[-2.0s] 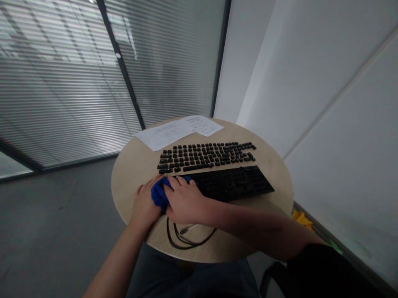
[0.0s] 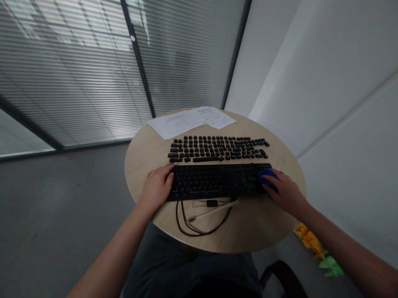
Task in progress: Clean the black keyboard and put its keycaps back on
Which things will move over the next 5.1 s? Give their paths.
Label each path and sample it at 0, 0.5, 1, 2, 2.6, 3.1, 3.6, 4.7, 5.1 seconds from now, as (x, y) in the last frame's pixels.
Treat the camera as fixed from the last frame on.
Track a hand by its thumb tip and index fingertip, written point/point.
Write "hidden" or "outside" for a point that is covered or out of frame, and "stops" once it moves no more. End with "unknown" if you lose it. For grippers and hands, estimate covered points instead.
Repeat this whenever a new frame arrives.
blue cleaning cloth: (267, 176) (277, 163) (178, 178) (239, 162) (300, 184) (257, 211) (258, 215) (216, 220) (221, 219)
left hand: (172, 173)/(176, 165) (170, 171)/(174, 164) (150, 169)/(156, 161) (172, 174)/(173, 166) (166, 173)/(167, 165) (166, 172)/(166, 166) (164, 172)/(163, 165) (198, 212)/(207, 210) (171, 151)/(176, 148)
right hand: (265, 185)/(262, 177) (273, 169)/(267, 163) (173, 190)/(168, 185) (250, 154)/(238, 150) (308, 180)/(303, 172) (271, 224)/(254, 213) (265, 226)/(254, 211) (230, 225)/(215, 214) (236, 221)/(227, 194)

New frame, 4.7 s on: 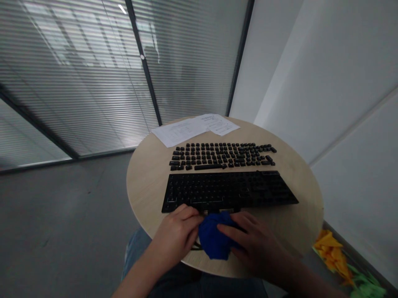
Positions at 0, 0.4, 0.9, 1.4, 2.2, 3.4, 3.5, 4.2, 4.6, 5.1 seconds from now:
black keycap: hidden hidden hidden hidden (188, 145) (173, 176) stops
left hand: (198, 225)/(207, 223) (169, 159)/(175, 156) (175, 138)/(177, 138) (184, 141)/(184, 141) (187, 145)/(189, 145) (170, 176)/(173, 175) (171, 177)/(174, 176) (171, 177)/(175, 176) (172, 177)/(175, 176) (173, 179)/(176, 180)
right hand: (233, 241)/(216, 227) (239, 238)/(229, 206) (285, 143)/(281, 143) (266, 153)/(262, 152) (258, 155)/(255, 156) (256, 159)/(253, 159) (256, 158)/(253, 159) (252, 162)/(249, 162) (250, 163)/(247, 163) (240, 169)/(238, 171)

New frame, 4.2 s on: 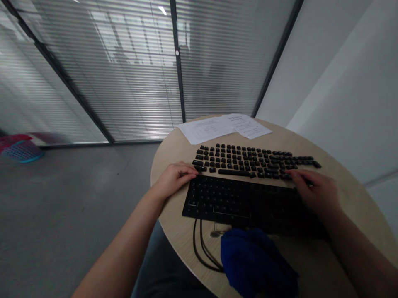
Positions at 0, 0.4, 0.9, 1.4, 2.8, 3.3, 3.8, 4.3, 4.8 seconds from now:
black keycap: hidden hidden hidden hidden hidden hidden hidden (221, 147) (211, 176)
left hand: (195, 176)/(199, 176) (195, 176)/(198, 176) (196, 179)/(198, 179) (194, 175)/(197, 174) (195, 176)/(199, 177) (195, 175)/(199, 176) (200, 181)/(207, 180) (200, 183)/(207, 181) (191, 167)/(186, 180)
right hand: (292, 175)/(286, 174) (288, 176)/(282, 175) (273, 181)/(269, 182) (232, 149)/(229, 148) (207, 179)/(203, 179) (206, 179)/(202, 182) (227, 143)/(225, 142) (223, 145)/(221, 145) (215, 180)/(211, 179)

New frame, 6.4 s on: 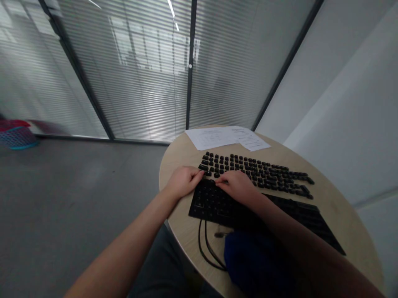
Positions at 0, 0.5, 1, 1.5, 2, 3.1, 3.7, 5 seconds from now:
black keycap: hidden hidden hidden (231, 154) (230, 151) (219, 184) stops
left hand: (204, 172)/(193, 184) (201, 169)/(194, 181) (211, 191)/(220, 184) (215, 195)/(221, 190) (207, 184)/(215, 181) (203, 174)/(205, 179) (201, 178)/(203, 180) (203, 175)/(202, 182)
right hand: (217, 185)/(216, 186) (218, 184)/(215, 184) (247, 155)/(244, 154) (234, 154)/(232, 153) (232, 150)/(229, 149) (223, 187)/(218, 188) (222, 188)/(219, 190) (235, 158)/(232, 156)

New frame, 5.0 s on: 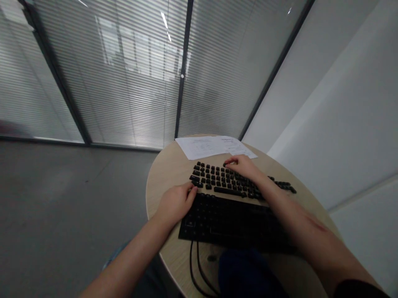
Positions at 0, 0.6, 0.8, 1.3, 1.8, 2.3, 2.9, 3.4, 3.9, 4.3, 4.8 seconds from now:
black keycap: (225, 165) (219, 197) (219, 197) (218, 198) (221, 200) hidden hidden hidden hidden hidden hidden
black keycap: hidden hidden hidden hidden (232, 168) (232, 168) (232, 168) (228, 198) stops
left hand: (196, 187)/(194, 195) (194, 185)/(193, 193) (194, 185)/(194, 192) (195, 185)/(194, 192) (211, 197)/(210, 198) (222, 206)/(218, 207) (223, 207)/(220, 204) (221, 205)/(219, 203) (218, 204)/(221, 199) stops
right hand: (227, 169)/(224, 167) (222, 199)/(218, 197) (222, 200)/(217, 198) (220, 201)/(218, 203) (241, 173)/(237, 173) (235, 167)/(232, 164) (233, 171)/(231, 169) (230, 200)/(226, 199) (229, 200)/(224, 200) (229, 199)/(225, 199) (228, 201)/(224, 203)

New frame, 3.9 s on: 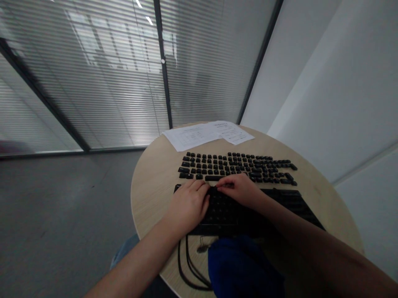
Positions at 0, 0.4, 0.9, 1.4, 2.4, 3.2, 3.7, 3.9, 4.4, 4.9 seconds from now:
black keycap: hidden hidden hidden hidden (228, 154) (232, 162) (224, 188) stops
left hand: (207, 196)/(210, 190) (207, 196)/(211, 189) (209, 196)/(211, 188) (215, 207)/(219, 189) (215, 207)/(219, 190) (212, 204)/(215, 182) stops
right hand: (219, 189)/(215, 190) (220, 188)/(216, 189) (219, 190)/(216, 192) (232, 166)/(230, 167) (230, 153)/(226, 153) (231, 165)/(229, 160) (227, 190)/(217, 172) (227, 190)/(218, 170) (226, 192)/(216, 168) (225, 192)/(214, 171)

